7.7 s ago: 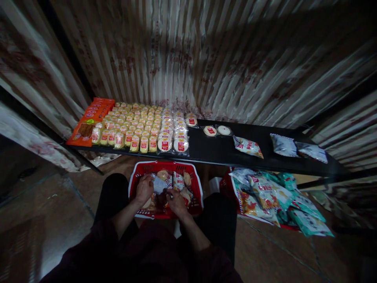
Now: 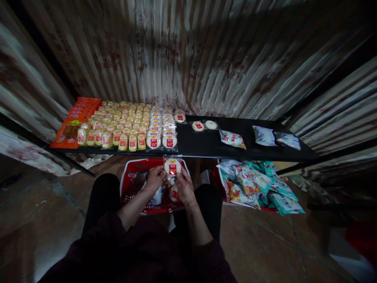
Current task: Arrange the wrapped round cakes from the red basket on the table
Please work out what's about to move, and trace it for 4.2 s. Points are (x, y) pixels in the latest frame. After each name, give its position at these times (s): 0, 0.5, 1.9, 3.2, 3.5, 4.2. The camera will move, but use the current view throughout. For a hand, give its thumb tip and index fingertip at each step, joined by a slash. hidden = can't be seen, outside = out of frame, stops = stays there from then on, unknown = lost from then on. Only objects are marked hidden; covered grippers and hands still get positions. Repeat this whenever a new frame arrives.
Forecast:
wrapped round white cake with red label: (173, 167) (176, 166) (187, 155) (186, 155) (191, 155) (197, 145)
left hand: (166, 173)/(169, 168) (169, 171)/(168, 166) (185, 163)/(185, 157) (183, 157)/(185, 159) (187, 156)/(191, 158) (192, 154)/(193, 146)
right hand: (178, 172)/(177, 165) (181, 172)/(182, 163) (190, 164)/(193, 154) (189, 165)/(191, 157) (190, 165)/(194, 155) (205, 149)/(201, 147)

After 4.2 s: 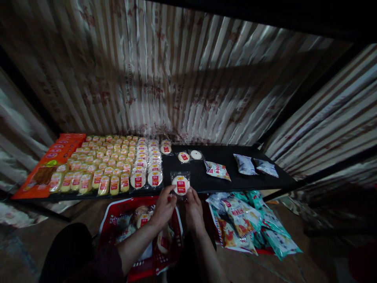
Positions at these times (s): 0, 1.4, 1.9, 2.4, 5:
wrapped round white cake with red label: (181, 185) (172, 156) (169, 152) stops
left hand: (176, 196)/(177, 187) (175, 165)/(173, 158) (173, 159)/(174, 155) (175, 157)/(177, 154) (176, 162)/(172, 153)
right hand: (189, 189)/(185, 185) (178, 158)/(175, 159) (173, 154)/(171, 154) (172, 157)/(173, 153) unknown

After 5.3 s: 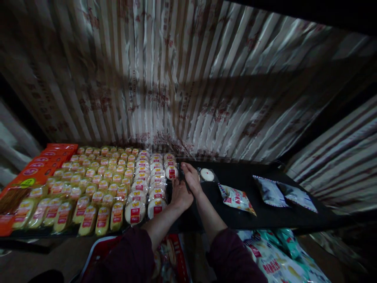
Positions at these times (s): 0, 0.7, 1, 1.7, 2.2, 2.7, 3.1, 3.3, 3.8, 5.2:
wrapped round white cake with red label: (140, 273) (140, 273) (140, 273) (135, 276) (142, 268) (152, 269) (150, 275) (154, 277) outside (153, 274)
left hand: (189, 192)/(186, 181) (191, 244)/(191, 224) outside/(184, 259) outside/(134, 278) outside/(136, 279) outside/(140, 278) outside/(138, 269) (142, 279)/(142, 268) outside/(145, 282) outside/(145, 281)

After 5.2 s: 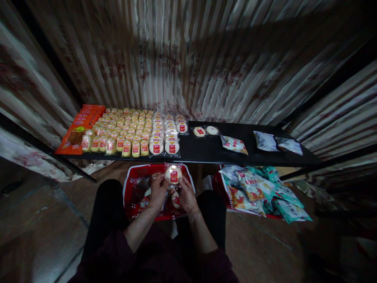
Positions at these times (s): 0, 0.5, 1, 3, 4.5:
wrapped round white cake with red label: (173, 175) (177, 175) (168, 173) (175, 183) (183, 169)
left hand: (170, 179)/(169, 176) (170, 183)/(172, 178) (171, 181)/(168, 175) (170, 185)/(167, 183) (178, 172)/(175, 167)
right hand: (179, 178)/(178, 176) (183, 178)/(182, 175) (173, 187)/(173, 177) (179, 182)/(177, 175) (190, 175)/(187, 168)

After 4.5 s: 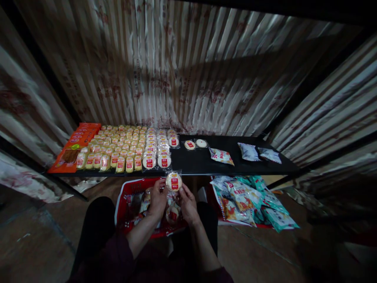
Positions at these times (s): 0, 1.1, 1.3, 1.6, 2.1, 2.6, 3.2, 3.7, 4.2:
wrapped round white cake with red label: (174, 182) (182, 164) (182, 160) (183, 155) (183, 154) (184, 150) (180, 147) (177, 144) (176, 143)
left hand: (168, 186)/(166, 181) (176, 169)/(174, 163) (176, 167)/(175, 161) (177, 162)/(176, 156) (177, 162)/(178, 156) (182, 160)/(181, 152) (184, 157)/(182, 151) (183, 153)/(182, 147) (183, 150)/(183, 146)
right hand: (180, 187)/(178, 181) (186, 169)/(186, 164) (188, 165)/(187, 161) (189, 158)/(187, 155) (188, 156)/(188, 154) (188, 153)/(188, 151) (184, 150)/(184, 149) (181, 147)/(181, 146) (180, 147)/(180, 146)

